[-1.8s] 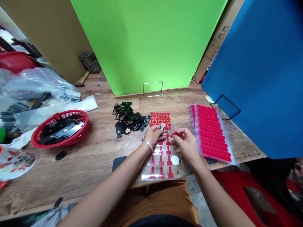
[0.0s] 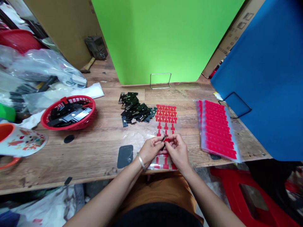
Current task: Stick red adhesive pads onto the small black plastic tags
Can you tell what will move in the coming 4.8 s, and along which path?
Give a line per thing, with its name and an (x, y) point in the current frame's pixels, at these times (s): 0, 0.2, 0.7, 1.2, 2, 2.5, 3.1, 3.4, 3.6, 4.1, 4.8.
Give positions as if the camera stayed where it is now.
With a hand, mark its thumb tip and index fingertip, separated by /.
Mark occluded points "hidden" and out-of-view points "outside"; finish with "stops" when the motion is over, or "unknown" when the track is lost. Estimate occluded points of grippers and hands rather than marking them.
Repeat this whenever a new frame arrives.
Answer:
small black plastic tag: (164, 140) (165, 139) (165, 140) (164, 142) (163, 143) (69, 113) hidden hidden hidden hidden hidden
left hand: (168, 144)/(169, 138) (168, 143)/(168, 138) (169, 143)/(168, 139) (168, 143)/(168, 140) (165, 143)/(166, 140) (83, 115)/(73, 103) (120, 151)/(119, 142) (119, 152)/(118, 142) (118, 152)/(118, 142) (118, 150)/(117, 142) (118, 136)/(117, 126)
right hand: (166, 142)/(168, 140) (168, 141)/(167, 141) (170, 138)/(170, 139) (168, 138)/(169, 139) (173, 134)/(169, 140) (170, 139)/(168, 145) (168, 140)/(167, 147) (167, 141)/(167, 148) (167, 141)/(167, 148) (169, 139)/(167, 146) (166, 141)/(163, 145)

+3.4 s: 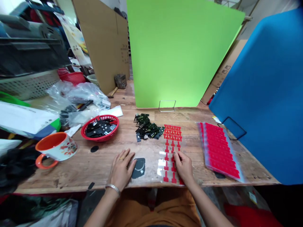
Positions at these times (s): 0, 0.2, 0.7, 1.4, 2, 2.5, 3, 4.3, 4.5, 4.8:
clear sheet of red adhesive pads: (172, 151) (172, 151) (172, 151) (172, 151) (172, 151) (172, 151) (172, 151) (172, 151) (174, 153) (179, 155)
pile of black plastic tags: (148, 129) (148, 129) (148, 129) (148, 129) (146, 131) (148, 133) (149, 132) (142, 131) stops
left hand: (135, 162)/(135, 154) (134, 161)/(134, 154) (134, 161)/(134, 153) (135, 147)/(134, 139) (148, 114)/(145, 113) (146, 124)/(145, 121) (152, 127)/(150, 122) (159, 140)/(162, 140) (160, 141)/(160, 142) (159, 147)/(160, 145)
right hand: (176, 154)/(175, 161) (176, 154)/(175, 161) (177, 153)/(175, 160) (174, 154)/(172, 159) (174, 153)/(170, 157) (173, 155)/(170, 158) (174, 155)/(171, 159) (173, 154)/(171, 159) (172, 159)/(171, 152) (178, 161)/(175, 154)

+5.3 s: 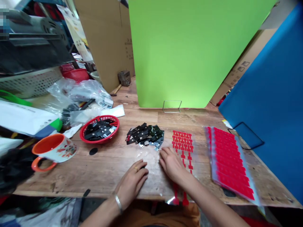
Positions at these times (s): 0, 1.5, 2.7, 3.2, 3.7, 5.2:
small black plastic tag: hidden (155, 165) (159, 163) (159, 162) (158, 159) (170, 135)
left hand: (146, 176)/(150, 174) (146, 170)/(149, 158) (157, 163)/(158, 165) (157, 163)/(157, 163) (156, 161)/(156, 161) (171, 135)/(171, 135)
right hand: (162, 159)/(158, 153) (158, 157)/(159, 158) (163, 163)/(161, 165) (164, 170)/(159, 160) (165, 166)/(159, 156) (176, 142)/(174, 142)

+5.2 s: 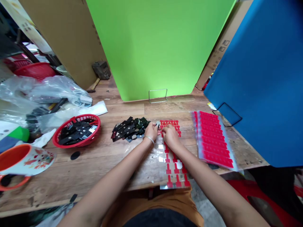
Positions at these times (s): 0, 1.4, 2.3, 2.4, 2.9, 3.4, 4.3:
small black plastic tag: (157, 125) (156, 148) stops
red adhesive pad: (162, 131) (161, 148) (159, 151) (159, 151) (159, 151) (157, 148) (157, 148)
left hand: (158, 126)/(158, 126) (159, 155)/(157, 148) (159, 157)/(158, 149) (159, 157)/(158, 149) (159, 156)/(158, 149) (158, 152)/(157, 149) (159, 152)/(158, 149)
right hand: (164, 132)/(162, 132) (161, 150)/(164, 147) (158, 153)/(161, 150) (158, 153)/(161, 150) (158, 153)/(161, 150) (160, 150)/(159, 150) (161, 147)/(161, 148)

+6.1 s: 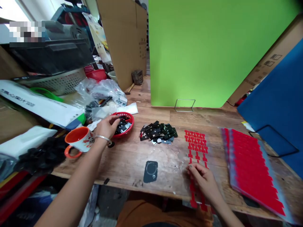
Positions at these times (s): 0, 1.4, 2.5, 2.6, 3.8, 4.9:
small black plastic tag: hidden (158, 134) (171, 146) (176, 151) (184, 153) (187, 139)
right hand: (190, 167)/(189, 174) (199, 164)/(196, 171) (186, 160)/(183, 156) (185, 159)/(184, 153) (203, 146)/(200, 145) (200, 144)/(198, 144)

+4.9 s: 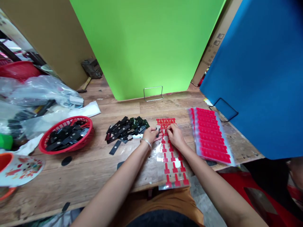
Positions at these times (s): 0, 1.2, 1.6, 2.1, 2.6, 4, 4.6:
small black plastic tag: (158, 129) (155, 151) (155, 151) (155, 150) (155, 150) (155, 152) (153, 155)
red adhesive pad: (167, 131) (158, 150) (158, 149) (158, 149) (157, 149) (157, 150) (154, 152)
left hand: (161, 130)/(158, 130) (158, 157)/(157, 150) (158, 157)/(157, 150) (159, 156)/(157, 150) (158, 153)/(157, 150) (159, 154)/(158, 152) (157, 157)/(156, 155)
right hand: (169, 131)/(168, 131) (158, 151)/(160, 149) (158, 151)/(160, 149) (158, 151)/(160, 149) (160, 151)/(159, 150) (159, 148)/(162, 142) (156, 149)/(156, 151)

